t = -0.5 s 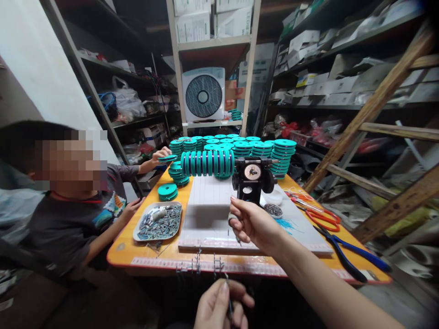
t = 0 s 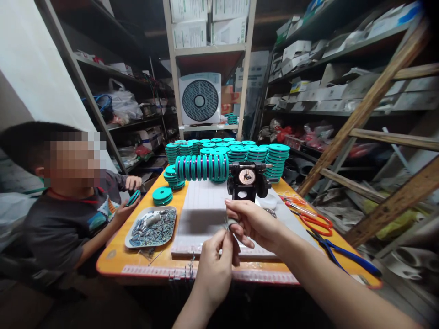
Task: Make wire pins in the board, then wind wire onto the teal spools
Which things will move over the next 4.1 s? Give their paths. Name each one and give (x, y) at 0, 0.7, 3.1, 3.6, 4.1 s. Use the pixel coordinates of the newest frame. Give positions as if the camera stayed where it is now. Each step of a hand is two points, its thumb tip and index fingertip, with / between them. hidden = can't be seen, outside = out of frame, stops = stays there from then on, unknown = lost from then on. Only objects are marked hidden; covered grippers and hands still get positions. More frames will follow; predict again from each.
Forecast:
bundle of thin wires with metal weights: (228, 238) (224, 306) (232, 269) (232, 269) (234, 274)
left hand: (233, 230)/(242, 249) (226, 284)/(237, 290) unknown
right hand: (225, 201)/(235, 219) (222, 222)/(218, 235) (235, 229)/(240, 248) (235, 228)/(239, 247) (230, 232)/(228, 254)

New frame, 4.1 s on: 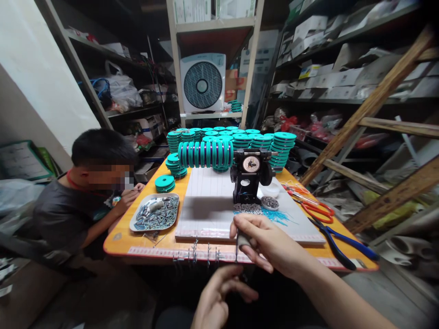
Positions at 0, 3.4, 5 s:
bundle of thin wires with metal weights: (237, 256) (232, 294) (233, 294)
left hand: (233, 297)/(242, 272) (218, 254)/(220, 237) (235, 269)/(244, 260)
right hand: (234, 217)/(231, 237) (241, 317)/(235, 313) (235, 189)/(244, 206)

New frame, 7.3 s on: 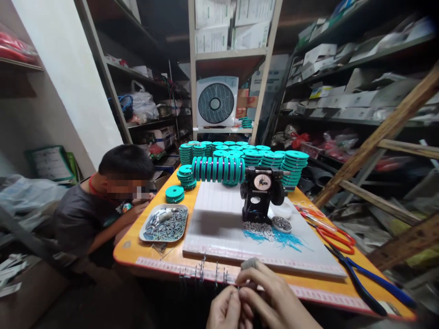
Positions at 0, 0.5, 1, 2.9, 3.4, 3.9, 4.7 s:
bundle of thin wires with metal weights: (239, 294) hidden hidden (215, 195) (215, 186) stops

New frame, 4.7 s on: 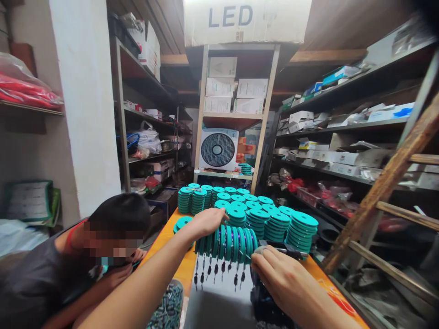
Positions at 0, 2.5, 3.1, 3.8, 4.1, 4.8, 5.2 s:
bundle of thin wires with metal weights: (219, 270) (229, 257) hidden hidden hidden hidden hidden
black winder crank handle: (283, 260) (328, 298) stops
left hand: (229, 208)/(229, 221) (232, 233)/(233, 229) (229, 256)/(228, 224) (230, 254)/(227, 227) (229, 255)/(227, 229) stops

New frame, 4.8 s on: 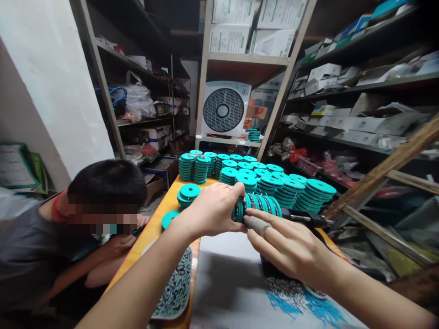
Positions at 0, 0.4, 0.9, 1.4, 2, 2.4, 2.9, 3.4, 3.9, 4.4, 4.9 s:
row of teal spools on a spindle: (241, 207) (242, 208) (242, 208) (252, 211) (252, 211) (252, 211) (250, 209) (247, 209) stops
left hand: (243, 224)/(244, 199) (245, 225)/(245, 199) (247, 223)/(246, 198) (246, 228)/(261, 199) (249, 228)/(259, 198) (252, 231)/(256, 197) (261, 228)/(255, 197) (259, 227)/(254, 199) stops
right hand: (260, 234)/(250, 235) (266, 249)/(255, 239) (264, 250)/(254, 240) (299, 289)/(295, 297) (273, 281)/(266, 284) (276, 278)/(270, 283) (276, 213)/(273, 214) (268, 207)/(264, 209) (266, 209)/(264, 213) (265, 216)/(260, 217) (268, 221)/(259, 216)

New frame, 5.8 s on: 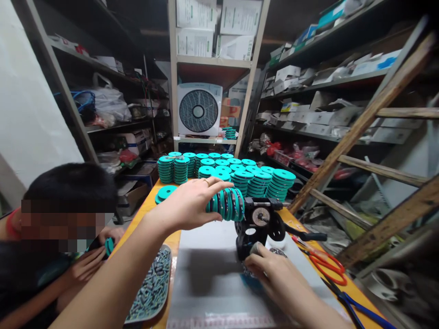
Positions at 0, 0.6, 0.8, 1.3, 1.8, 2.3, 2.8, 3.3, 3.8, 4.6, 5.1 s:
left hand: (221, 216)/(236, 186) (224, 221)/(229, 186) (224, 219)/(228, 189) (226, 213)/(228, 190) (227, 213)/(227, 190) (227, 212)/(227, 191) (226, 214)/(225, 191) (225, 213)/(224, 192) (226, 211)/(224, 192) (217, 232)/(231, 190) (201, 241)/(212, 192)
right hand: (253, 262)/(248, 269) (245, 261)/(236, 258) (250, 262)/(237, 263) (245, 223)/(240, 226) (245, 226)/(237, 230) (233, 201)/(227, 203) (233, 202)/(228, 207) (236, 211)/(227, 209) (241, 226)/(226, 210) (248, 266)/(241, 272) (252, 267)/(241, 269)

